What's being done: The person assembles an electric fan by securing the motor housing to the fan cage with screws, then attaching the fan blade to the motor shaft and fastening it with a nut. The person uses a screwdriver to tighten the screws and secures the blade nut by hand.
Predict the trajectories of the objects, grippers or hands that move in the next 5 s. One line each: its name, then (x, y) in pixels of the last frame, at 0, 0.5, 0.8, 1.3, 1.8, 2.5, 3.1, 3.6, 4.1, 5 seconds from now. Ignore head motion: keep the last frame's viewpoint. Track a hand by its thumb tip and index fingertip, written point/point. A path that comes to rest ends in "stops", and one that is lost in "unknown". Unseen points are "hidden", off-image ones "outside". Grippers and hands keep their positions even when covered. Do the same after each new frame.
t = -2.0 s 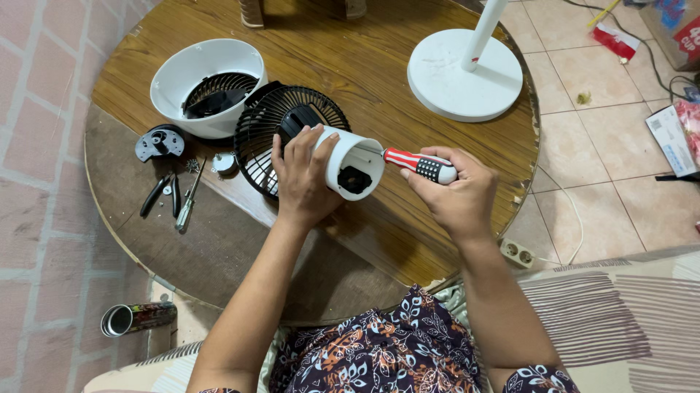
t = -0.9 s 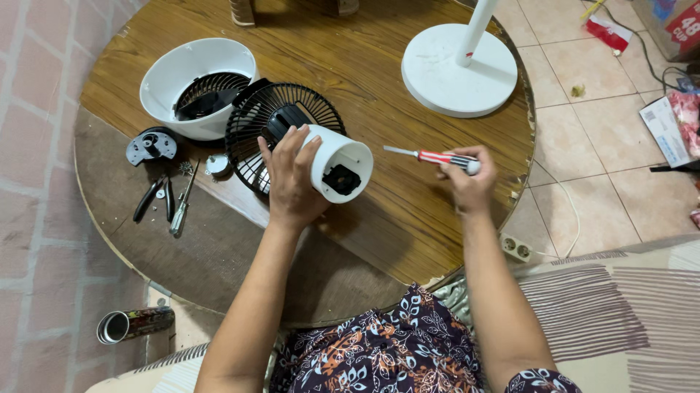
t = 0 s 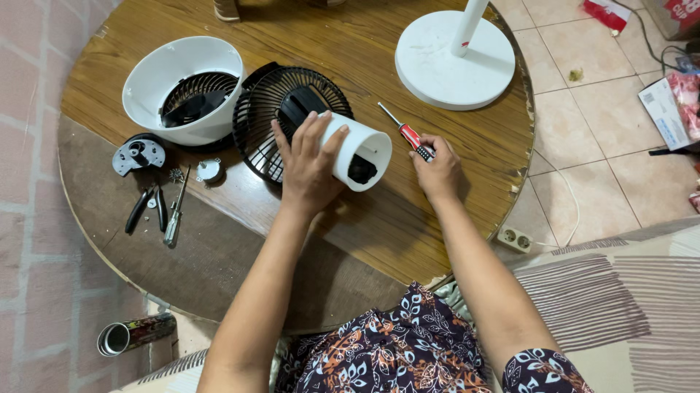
stars-and-stripes screwdriver: (410, 135) (408, 133) (404, 133) (395, 138) (395, 138) (395, 138) (395, 138) (395, 138) (396, 138) (361, 171)
black fan cage with white motor housing: (306, 124) (308, 129) (302, 129) (291, 133) stops
left hand: (360, 167)/(343, 126) (344, 183)/(362, 167) (337, 199)/(352, 170) (230, 213)/(207, 182) (167, 233)/(130, 212) (168, 231)/(126, 207) (175, 229)/(179, 220) (289, 197)/(298, 204) (317, 173)/(321, 171) (269, 165)/(270, 155)
right hand: (412, 151)/(423, 141) (412, 152)/(420, 140) (404, 150)/(408, 135) (257, 198)/(251, 182) (167, 211)/(163, 199) (159, 185)/(171, 183) (187, 232)/(183, 222) (297, 211)/(291, 203) (395, 149)/(413, 132) (373, 185)/(374, 168)

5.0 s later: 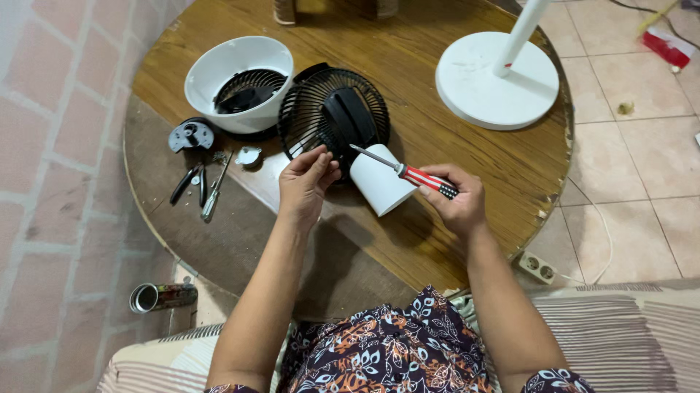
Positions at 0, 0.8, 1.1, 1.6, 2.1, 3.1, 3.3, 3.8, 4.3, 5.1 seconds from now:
stars-and-stripes screwdriver: (411, 175) (396, 187) (397, 190) (416, 187) (423, 175) (433, 183) (418, 181) (386, 186) (383, 189) (391, 198)
small metal screw: hidden (339, 174) (340, 184) (352, 168) (379, 132) (386, 151) (358, 149) hidden hidden hidden
left hand: (322, 157)/(324, 149) (333, 176)/(341, 168) (332, 187)/(342, 178) (337, 173)/(334, 153) (351, 172)/(353, 185) (326, 132)/(359, 172) (312, 128)/(360, 159) (316, 136)/(364, 169) (317, 140)/(369, 166) (340, 148)/(377, 164)
right hand: (423, 189)/(425, 173) (410, 198)/(408, 180) (411, 204)/(409, 184) (424, 202)/(423, 183) (428, 190)/(429, 179) (445, 197)/(439, 184) (432, 197)/(428, 180) (397, 202)/(397, 181) (392, 205)/(391, 182) (400, 217)/(398, 195)

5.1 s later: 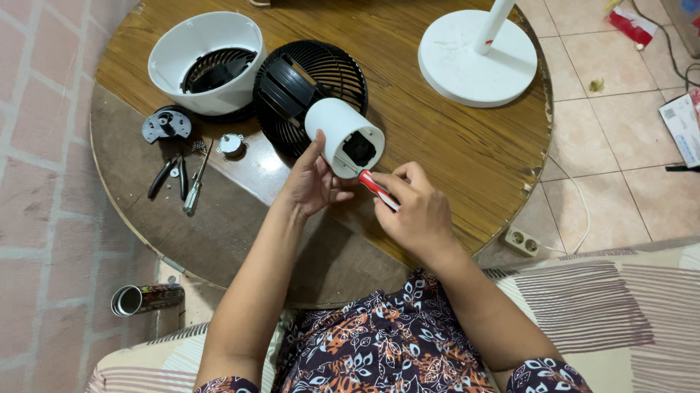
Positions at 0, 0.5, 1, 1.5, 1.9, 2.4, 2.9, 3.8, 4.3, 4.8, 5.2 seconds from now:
stars-and-stripes screwdriver: (370, 182) (383, 190) (387, 195) (383, 193) (384, 196) (383, 198) (385, 193) (384, 190) (380, 194) stops
left hand: (315, 133)/(355, 149) (343, 146)/(363, 156) (349, 152)/(359, 160) (348, 155)/(358, 158) (352, 157)/(360, 160) (352, 156)/(360, 159) (352, 157)/(359, 159) (349, 156)/(358, 156) stops
right hand: (380, 201)/(376, 179) (390, 191)/(389, 180) (394, 188)/(384, 193) (386, 195)/(386, 195) (383, 193)/(381, 188) (388, 193)/(381, 196) (381, 204)/(392, 189) (383, 200)/(391, 182) (384, 196)/(382, 196) (390, 189)/(381, 196) (377, 213)/(390, 190)

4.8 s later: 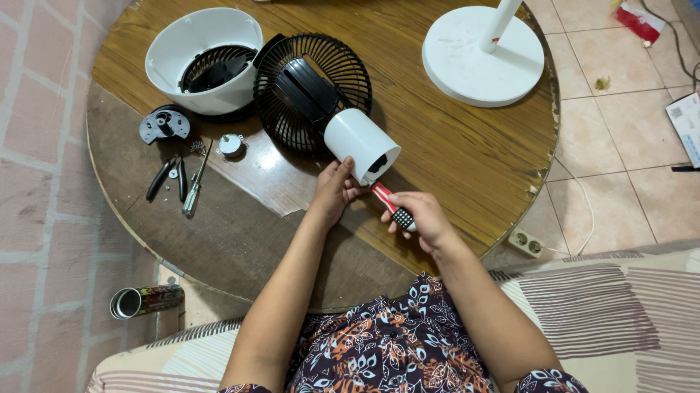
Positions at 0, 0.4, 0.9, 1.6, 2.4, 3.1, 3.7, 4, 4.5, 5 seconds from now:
stars-and-stripes screwdriver: (384, 196) (382, 198) (381, 201) (379, 197) (377, 198) (375, 198) (374, 195) (377, 202) (414, 207) (436, 156)
right hand: (393, 193)/(383, 200) (379, 217)/(392, 193) (393, 195)/(379, 192) (382, 200)/(378, 197) (374, 206)/(378, 184) (370, 203)/(379, 195) (370, 199)/(367, 207) (370, 197)/(364, 202) (417, 220)/(408, 208) (436, 169)/(442, 149)

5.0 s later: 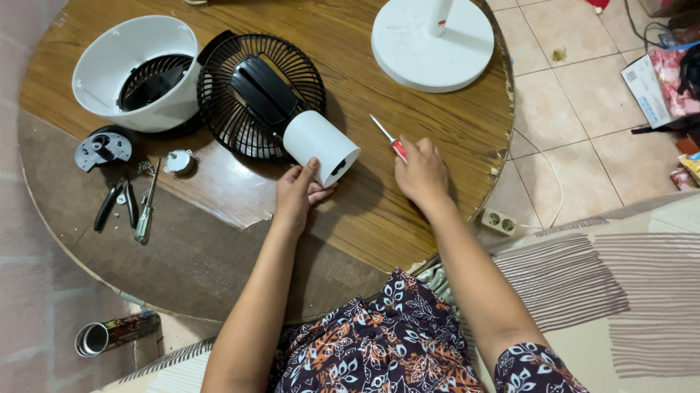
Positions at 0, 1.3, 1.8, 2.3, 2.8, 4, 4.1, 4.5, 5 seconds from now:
stars-and-stripes screwdriver: (397, 146) (389, 146) (389, 146) (389, 146) (389, 146) (389, 146) (389, 146) (393, 148) (377, 156)
left hand: (311, 160)/(320, 167) (271, 173)/(272, 174) (137, 227)/(143, 235) (132, 231)/(138, 239) (130, 228)/(137, 236) (293, 187)/(299, 183) (293, 184)/(301, 181) (294, 186)/(299, 180) (277, 180)/(281, 171)
right hand: (399, 160)/(403, 139) (362, 160)/(368, 137) (208, 210)/(200, 201) (134, 189)/(140, 191) (133, 179)/(135, 182) (347, 175)/(349, 170) (372, 164)/(376, 156) (395, 161)/(406, 152) (378, 170)/(387, 161)

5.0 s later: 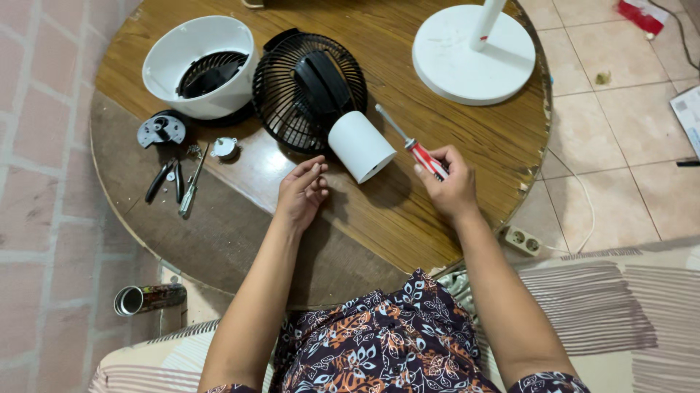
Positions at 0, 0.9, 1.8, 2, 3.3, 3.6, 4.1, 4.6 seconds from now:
stars-and-stripes screwdriver: (418, 152) (375, 186) (406, 175) (425, 178) (355, 172) (352, 173) stops
black fan cage with white motor housing: (320, 102) (320, 102) (322, 98) (323, 98) (316, 89) (315, 87) (318, 95) (320, 96)
small metal screw: hidden (322, 172) (356, 149) (372, 151) (324, 135) (321, 134) hidden hidden
left hand: (317, 166)/(320, 158) (314, 172)/(317, 171) (361, 189)/(325, 148) (375, 185)/(338, 137) (322, 152)/(303, 110) (314, 154)/(294, 113) (325, 162)/(298, 127) (331, 167)/(304, 131)
right hand: (418, 165)/(427, 158) (384, 200)/(378, 177) (415, 192)/(407, 173) (434, 194)/(424, 176) (364, 182)/(357, 159) (361, 183)/(354, 160) stops

